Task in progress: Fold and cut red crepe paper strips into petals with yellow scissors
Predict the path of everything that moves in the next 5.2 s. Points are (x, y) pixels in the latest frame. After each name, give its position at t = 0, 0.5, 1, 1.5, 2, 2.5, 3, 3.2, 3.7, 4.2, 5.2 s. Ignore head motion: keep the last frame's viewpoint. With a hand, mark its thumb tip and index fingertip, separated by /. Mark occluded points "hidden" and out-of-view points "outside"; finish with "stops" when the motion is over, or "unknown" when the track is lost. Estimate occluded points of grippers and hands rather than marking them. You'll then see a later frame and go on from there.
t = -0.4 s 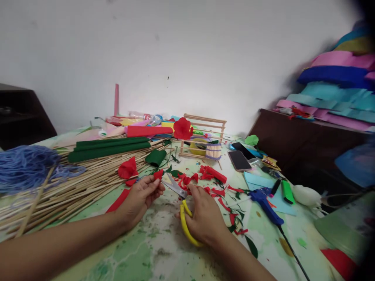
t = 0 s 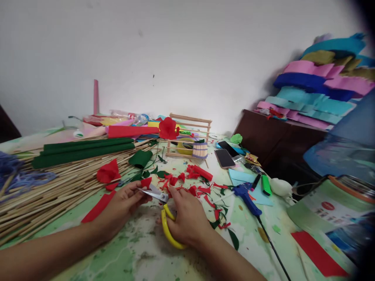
yellow-handled scissors: (166, 207) (165, 209) (165, 209) (165, 211) (165, 212) (167, 212) (168, 212) (168, 211) (168, 211) (176, 201) (172, 205)
left hand: (148, 189)/(148, 185) (149, 190)/(151, 189) (149, 190)/(151, 191) (149, 191)/(151, 191) (150, 191)/(149, 195) (148, 193)/(148, 196) (148, 194)/(147, 197) (148, 194)/(148, 197) (150, 194)/(148, 198) (150, 187)/(148, 185) (146, 185)/(144, 181)
right hand: (163, 216)/(169, 188) (163, 218)/(167, 188) (163, 219)/(166, 188) (157, 223)/(166, 190) (160, 223)/(166, 195) (158, 224)/(166, 205) (159, 222)/(167, 208) (159, 220)/(169, 210) (159, 222)/(171, 213) (170, 205)/(175, 200) (165, 212)/(171, 189)

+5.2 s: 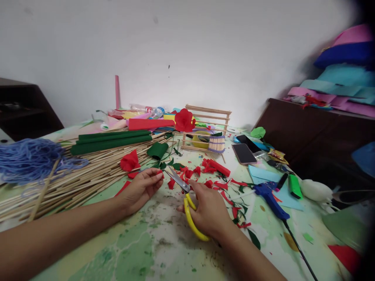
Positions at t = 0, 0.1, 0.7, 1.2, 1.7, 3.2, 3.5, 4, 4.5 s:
small folded red crepe paper piece: (162, 176) (162, 176) (163, 177) (162, 178) (162, 178) (169, 183) (164, 178) stops
left hand: (162, 176)/(160, 172) (162, 177)/(160, 172) (164, 179)/(164, 174) (165, 180)/(164, 177) (166, 181)/(165, 179) (169, 186)/(172, 184) (168, 183)/(167, 175) (165, 181)/(163, 171) (166, 183)/(164, 173)
right hand: (181, 204)/(187, 182) (180, 205)/(186, 181) (178, 208)/(184, 183) (179, 207)/(183, 182) (178, 207)/(183, 184) (183, 200)/(187, 190) (182, 205)/(185, 188) (177, 210)/(184, 184) (178, 209)/(183, 183)

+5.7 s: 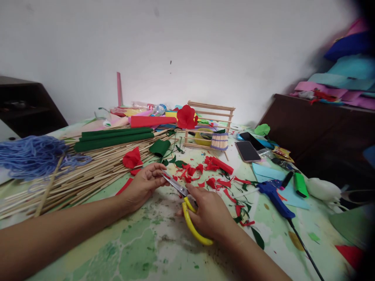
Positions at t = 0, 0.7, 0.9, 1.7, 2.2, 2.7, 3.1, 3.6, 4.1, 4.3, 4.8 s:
left hand: (168, 179)/(166, 169) (167, 180)/(166, 167) (166, 176)/(164, 165) (167, 176)/(164, 166) (168, 179)/(165, 174) (170, 181)/(167, 175) stops
right hand: (181, 206)/(185, 186) (180, 208)/(186, 196) (183, 202)/(188, 191) (181, 208)/(188, 181) (181, 208)/(186, 183) stops

